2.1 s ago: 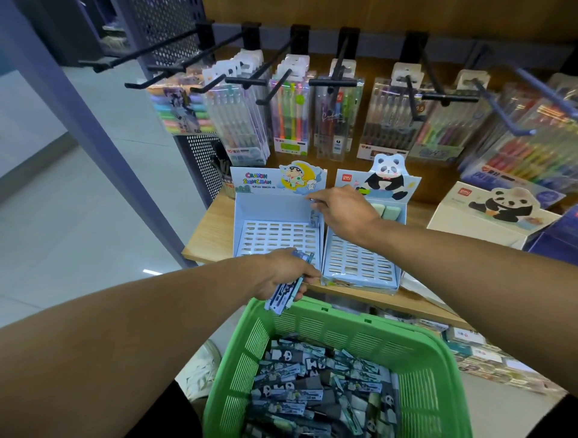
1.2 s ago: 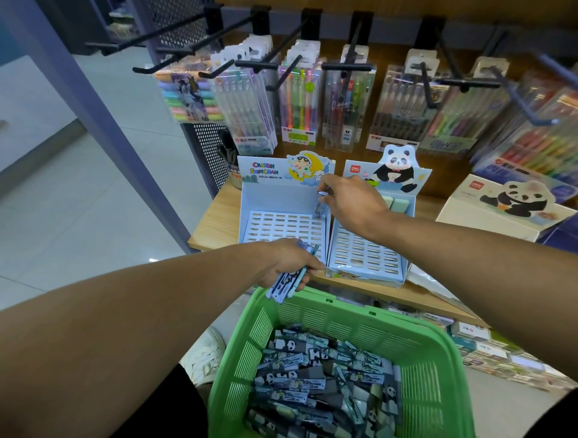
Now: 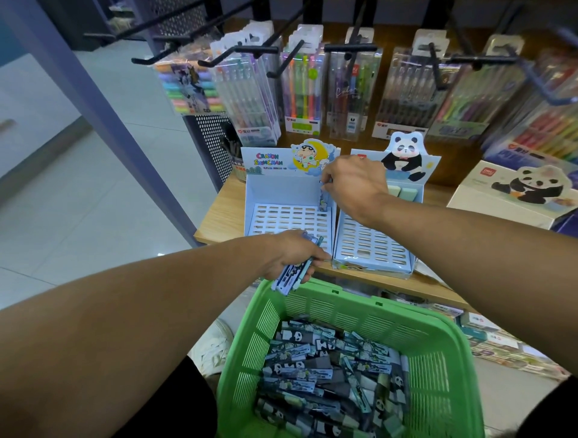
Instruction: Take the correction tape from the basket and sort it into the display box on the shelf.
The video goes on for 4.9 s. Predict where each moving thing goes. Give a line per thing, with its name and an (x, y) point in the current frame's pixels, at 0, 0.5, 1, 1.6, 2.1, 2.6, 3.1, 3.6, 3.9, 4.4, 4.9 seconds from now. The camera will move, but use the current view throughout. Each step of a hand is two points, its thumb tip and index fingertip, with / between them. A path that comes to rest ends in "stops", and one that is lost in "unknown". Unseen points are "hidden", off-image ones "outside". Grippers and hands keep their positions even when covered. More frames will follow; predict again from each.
bunch of blue and green correction tapes: (294, 270) (302, 249) (309, 226) (273, 235) (257, 257) (269, 267) (268, 268) stops
green correction tape 1: hidden hidden (320, 220) (306, 193) (293, 211) (292, 190) (287, 192) stops
left hand: (325, 256)/(320, 260) (318, 227)/(320, 231) (320, 198)/(317, 207) (279, 206)/(280, 209) (277, 229)/(274, 229) (289, 248)/(292, 244) (290, 247)/(281, 228) (289, 247)/(279, 225) (285, 248)/(276, 225) stops
right hand: (334, 182)/(327, 182) (319, 176)/(316, 169) (314, 239)/(327, 220) (330, 196)/(327, 189) (288, 191)/(298, 208) (292, 183)/(287, 178) (290, 184)/(286, 181) (297, 182)/(282, 177) (293, 180)/(283, 177) (297, 177)/(289, 170) (297, 176)/(292, 169)

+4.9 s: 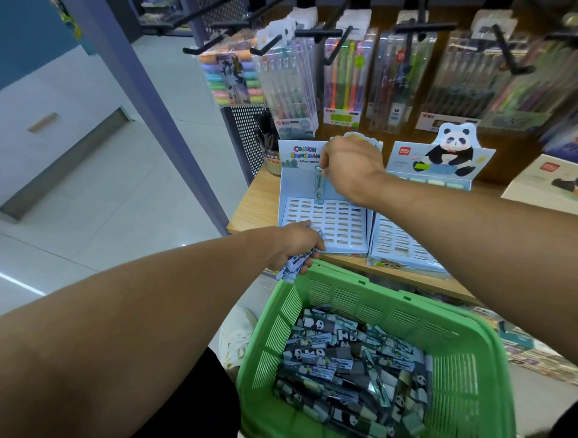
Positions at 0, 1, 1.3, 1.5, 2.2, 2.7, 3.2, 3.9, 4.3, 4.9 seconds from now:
bunch of blue and green correction tapes: (297, 263) (295, 265) (296, 265) (295, 265) (308, 217) (328, 214) (302, 223) (301, 231) (298, 241) (304, 250)
blue correction tape 2: hidden hidden hidden hidden hidden (340, 192) (355, 172) (349, 191) stops
left hand: (320, 246)/(309, 220) (320, 248)/(309, 219) (321, 248)/(309, 220) (320, 248)/(309, 220) (316, 199)/(327, 198) (342, 188)/(351, 194) (313, 211)/(311, 203) (312, 223)/(318, 227) (312, 232)/(314, 233) (319, 245)/(323, 244)
right hand: (333, 169)/(328, 162) (337, 180)/(327, 175) (323, 175)/(314, 171) (322, 176)/(314, 170) (317, 178)/(337, 195) (338, 220)/(341, 221) (376, 157)/(372, 161) (349, 181)/(348, 179) (351, 165)/(345, 163) (372, 178)/(365, 181)

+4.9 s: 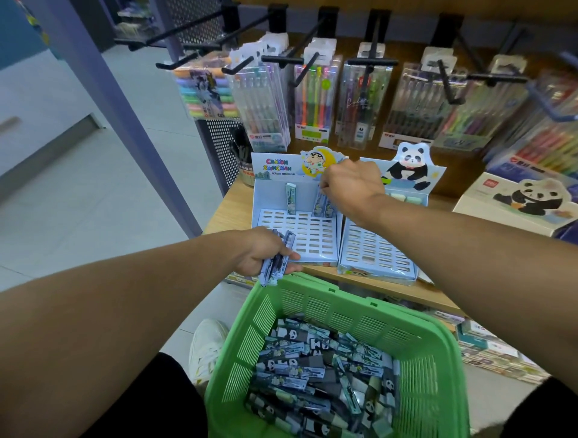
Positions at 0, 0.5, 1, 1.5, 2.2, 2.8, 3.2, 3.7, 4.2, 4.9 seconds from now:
bunch of blue and green correction tapes: (276, 259) (280, 244) (279, 233) (271, 236) (270, 246) (274, 249) (274, 252) (272, 254) (273, 255) (278, 229)
left hand: (291, 254)/(295, 254) (296, 229)/(300, 232) (292, 215)/(303, 218) (278, 217)/(288, 218) (275, 223)/(284, 228) (277, 225)/(285, 230) (280, 230)/(287, 234) (277, 231)/(283, 234) (280, 232)/(285, 237) (279, 209)/(288, 205)
right hand: (340, 191)/(334, 193) (303, 188)/(313, 192) (293, 248)/(279, 221) (303, 202)/(298, 199) (310, 188)/(308, 181) (305, 189)/(305, 186) (307, 185)/(308, 183) (302, 189)/(302, 187) (310, 180)/(306, 181) (287, 198)/(299, 199)

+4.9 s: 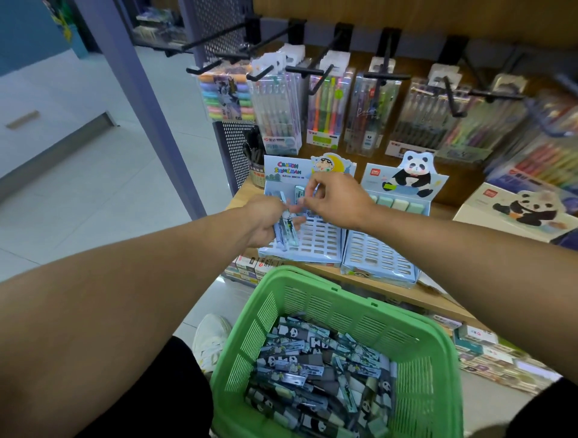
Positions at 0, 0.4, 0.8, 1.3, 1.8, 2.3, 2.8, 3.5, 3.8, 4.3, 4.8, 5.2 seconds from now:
blue correction tape 4: hidden (275, 233) (272, 234) (266, 227) (268, 231) (267, 234) (283, 225) (346, 184) (340, 190) (333, 207) stops
left hand: (289, 208)/(297, 205) (260, 208)/(268, 201) (264, 217)/(269, 213) (270, 218)/(272, 217) (271, 235)/(276, 229) (269, 232)/(281, 230) (285, 227)/(286, 220) (314, 254)/(319, 218) (308, 270)/(315, 233) (307, 273)/(317, 236) stops
right hand: (297, 198)/(308, 199) (300, 205)/(305, 203) (301, 182)/(300, 176) (294, 195)/(295, 193) (292, 184)/(289, 181) (309, 196)/(302, 198) (291, 205)/(281, 204) (356, 197)/(344, 167) (336, 189)/(338, 180) (333, 195)/(330, 191) (338, 195)/(335, 193) (345, 195)/(344, 201)

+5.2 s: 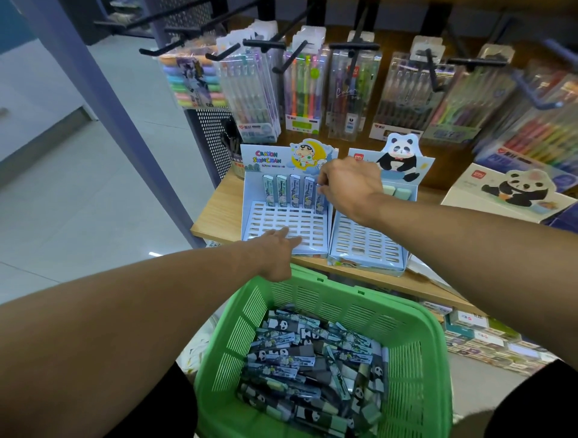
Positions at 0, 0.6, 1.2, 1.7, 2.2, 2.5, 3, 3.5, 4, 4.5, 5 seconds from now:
green correction tape 3: hidden hidden hidden hidden hidden hidden hidden (337, 350) (350, 309) (373, 219) (319, 191)
blue correction tape 5: hidden hidden hidden hidden hidden hidden hidden (348, 400) (341, 351) (340, 252) (263, 218)
bunch of white correction tapes: hidden hidden hidden hidden hidden hidden (323, 370) (314, 337) (283, 306) (322, 273) (247, 220)
left hand: (289, 269)/(302, 230) (316, 336)/(319, 326) (303, 414)/(311, 378) (302, 398)/(316, 366) (289, 392)/(297, 368) (286, 391)/(293, 365) (304, 377)/(308, 346) (327, 316)/(339, 340) (303, 292)/(308, 318) (349, 246)/(354, 256) (285, 210)/(280, 216)
right hand: (329, 184)/(328, 190) (334, 275)/(329, 273) (373, 387)/(356, 348) (328, 398)/(343, 356) (330, 392)/(338, 363) (325, 391)/(333, 362) (335, 390)/(342, 377) (314, 360)/(323, 356) (334, 303)/(330, 304) (366, 190)/(353, 206) (334, 206)/(327, 203)

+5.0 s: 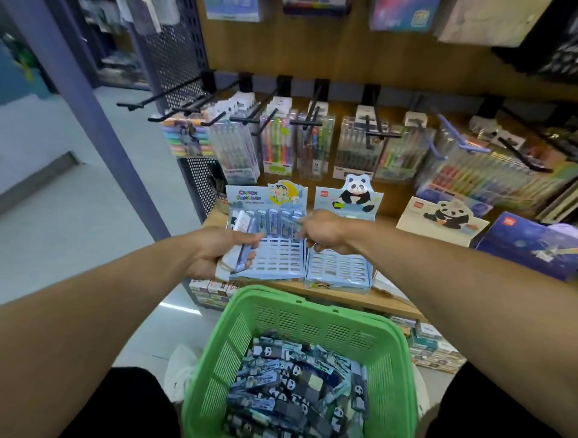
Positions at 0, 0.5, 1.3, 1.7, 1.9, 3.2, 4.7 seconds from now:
green correction tape 3: (293, 222) (249, 219) (242, 224) stops
blue correction tape 5: (246, 246) (230, 261) (243, 271) (243, 271) (244, 273) (242, 273) (291, 227)
bunch of white correction tapes: (232, 247) (221, 253) (234, 262) (233, 265) (235, 267) (233, 267) (257, 264)
left hand: (264, 238)/(260, 243) (241, 248)/(240, 251) (254, 258)/(252, 261) (254, 262)/(252, 266) (254, 264)/(253, 266) (255, 263)/(253, 268) (266, 255)/(267, 257)
right hand: (306, 234)/(300, 232) (255, 215)/(247, 207) (242, 217)/(243, 216) (244, 210)/(239, 204) (238, 202)/(233, 203) (243, 211)/(241, 217) (286, 211)/(287, 208)

